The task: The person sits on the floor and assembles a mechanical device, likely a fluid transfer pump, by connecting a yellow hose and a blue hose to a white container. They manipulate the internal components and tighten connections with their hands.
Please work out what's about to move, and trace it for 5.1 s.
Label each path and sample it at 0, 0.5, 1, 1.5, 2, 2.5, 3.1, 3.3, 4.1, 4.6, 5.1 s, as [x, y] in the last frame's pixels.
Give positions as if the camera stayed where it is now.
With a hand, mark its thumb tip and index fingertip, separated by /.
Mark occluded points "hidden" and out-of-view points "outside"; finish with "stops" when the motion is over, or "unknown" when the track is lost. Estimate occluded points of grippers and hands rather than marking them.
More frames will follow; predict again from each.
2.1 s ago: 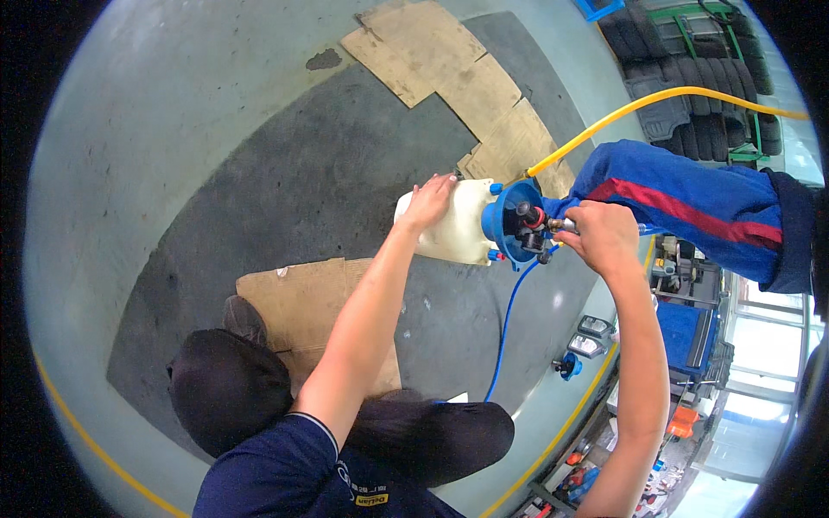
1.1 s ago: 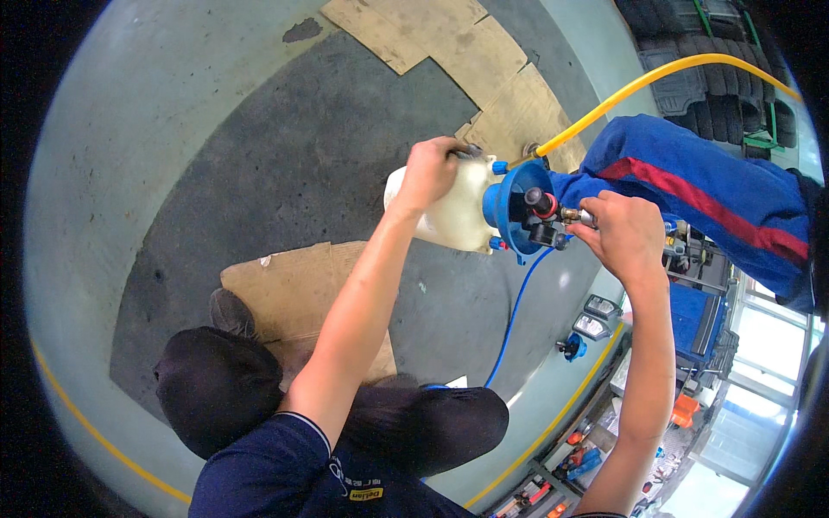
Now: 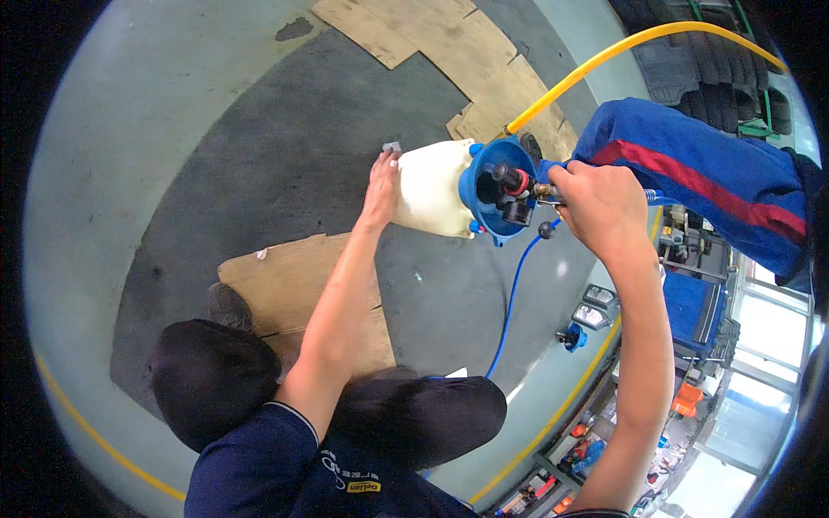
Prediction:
white pump container with blue funnel top: [460, 190] [458, 192] [456, 190] [461, 193] [459, 193] [478, 193] [464, 191] [469, 188] [491, 200] [481, 199] [457, 198]
gray striped rag: [391, 150] [444, 144] [373, 165] [371, 176] [361, 203] [469, 152] [474, 202] [462, 204] [459, 213] [457, 219] [449, 227]
blue air hose: [514, 285] [501, 292] [498, 294] [508, 291] [505, 297] [511, 296] [523, 297] [531, 298] [628, 180] [639, 211] [535, 324]
left hand: [392, 163]/[399, 152] [463, 202]/[459, 161] [392, 181]/[385, 162] [393, 199]/[376, 186] [388, 204]/[374, 199] [467, 209]/[481, 174] [468, 247]/[481, 234] [465, 235]/[475, 224] [440, 222]/[451, 192] [469, 231]/[476, 217] [448, 232]/[454, 225]
right hand: [563, 208]/[569, 188] [573, 213]/[568, 187] [571, 205]/[569, 182] [582, 207]/[576, 181] [579, 209]/[575, 185] [584, 211]/[580, 187] [577, 208]/[578, 187] [581, 206]/[583, 187] [545, 170]/[546, 170] [555, 179]/[554, 172] [556, 206]/[557, 195]

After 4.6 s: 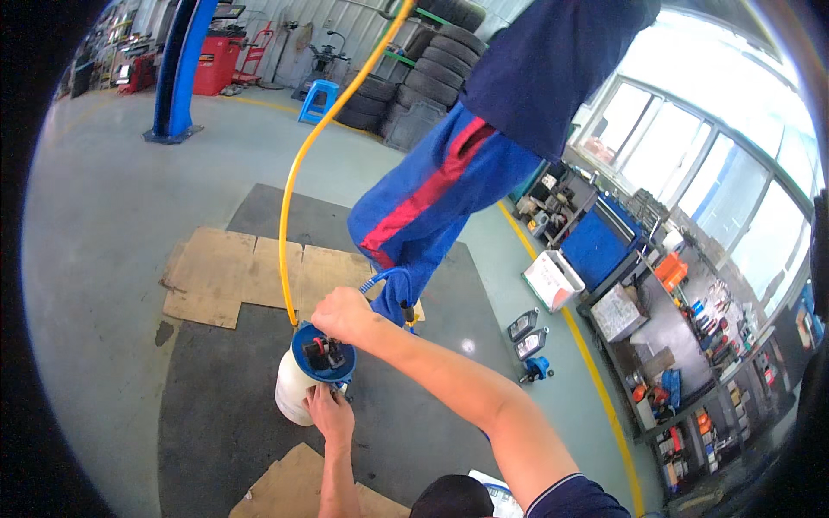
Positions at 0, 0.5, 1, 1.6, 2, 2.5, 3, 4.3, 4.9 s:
white pump container with blue funnel top: [311, 370] [296, 381] stops
gray striped rag: [324, 391] [321, 399] [271, 400] [315, 391] [334, 408] [332, 419] [337, 409] [339, 413] [343, 405]
blue air hose: [404, 278] [402, 406] [395, 406] [402, 406] [410, 408] [408, 406] [412, 411] [402, 407] [395, 414]
left hand: [337, 392]/[333, 381] [323, 402]/[323, 396] [268, 402]/[264, 391] [343, 402]/[335, 391] [346, 408]/[337, 398] [345, 422]/[340, 416] [340, 407]/[330, 400] [343, 409]/[335, 413] [347, 401]/[339, 396]
right hand: [337, 322]/[334, 318] [343, 337]/[338, 331] [342, 333]/[343, 316] [338, 337]/[344, 318] [332, 340]/[337, 324] [330, 342]/[331, 323] [326, 343]/[332, 323] [322, 344]/[328, 325] [338, 336]/[343, 317]

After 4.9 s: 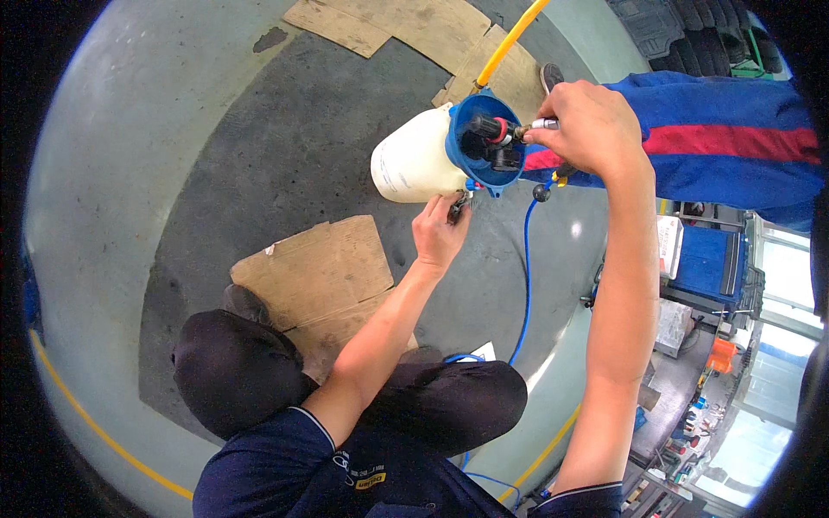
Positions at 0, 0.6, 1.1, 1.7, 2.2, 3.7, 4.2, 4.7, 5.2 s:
white pump container with blue funnel top: [442, 152] [446, 152] [443, 154] [439, 152] [441, 154] [485, 170] [529, 246] [494, 225] [494, 231]
gray striped rag: [457, 207] [449, 220] [452, 214] [447, 198] [416, 132] [370, 95] outside [544, 36] [556, 12]
blue air hose: [528, 272] [527, 271] [526, 266] [529, 264] [529, 256] [493, 226] [500, 237] stops
left hand: [465, 206]/[460, 196] [457, 216]/[450, 206] [468, 218]/[465, 205] [451, 196]/[445, 181] [442, 161]/[431, 131] [390, 101]/[362, 83] [513, 6]/outside [547, 58]/[551, 25] [556, 31]/outside
right hand: [536, 137]/[555, 123] [543, 134]/[558, 120] [544, 137]/[560, 122] [543, 135]/[562, 122] [544, 143]/[561, 135] [532, 150]/[525, 156] [495, 146]/[494, 125] [474, 92]/[471, 83] [479, 90]/[472, 82]

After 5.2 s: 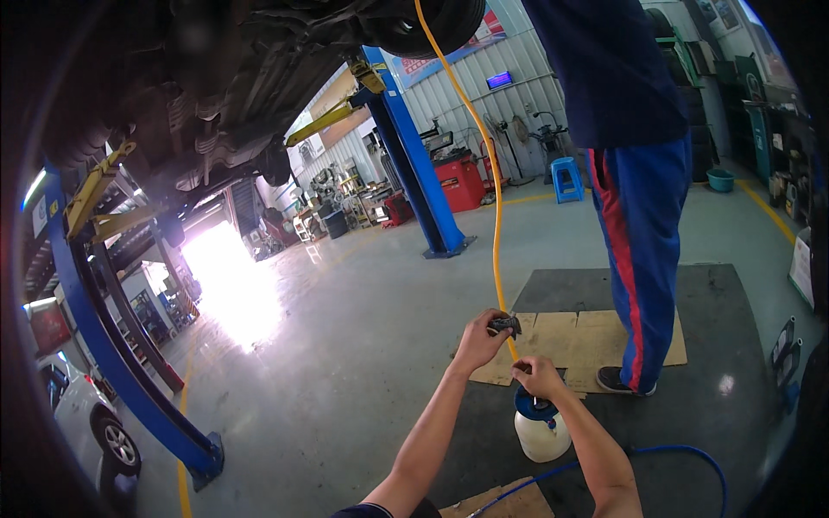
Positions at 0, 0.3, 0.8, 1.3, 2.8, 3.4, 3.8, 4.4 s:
white pump container with blue funnel top: [541, 423] [541, 424] [543, 427] [537, 420] [537, 407] [523, 418] stops
gray striped rag: [505, 324] [507, 324] [488, 322] [472, 312] [545, 338] [548, 374] stops
yellow hose with blue flexible nozzle: [494, 155] [494, 155] [494, 155] [494, 155] [604, 397] [582, 364] [567, 359] [560, 355]
left hand: [509, 330]/[504, 317] [511, 331]/[507, 318] [497, 329]/[488, 317] [478, 312]/[468, 308] [542, 330]/[543, 313] [553, 381]/[547, 374] [554, 388]/[542, 380] [555, 391]/[538, 387]
right hand: [514, 371]/[515, 369] [513, 372]/[514, 370] [511, 369]/[513, 368] [527, 363]/[527, 362] [636, 306]/[647, 294] [601, 326]/[614, 339] [585, 329]/[599, 343] [582, 334]/[597, 348]

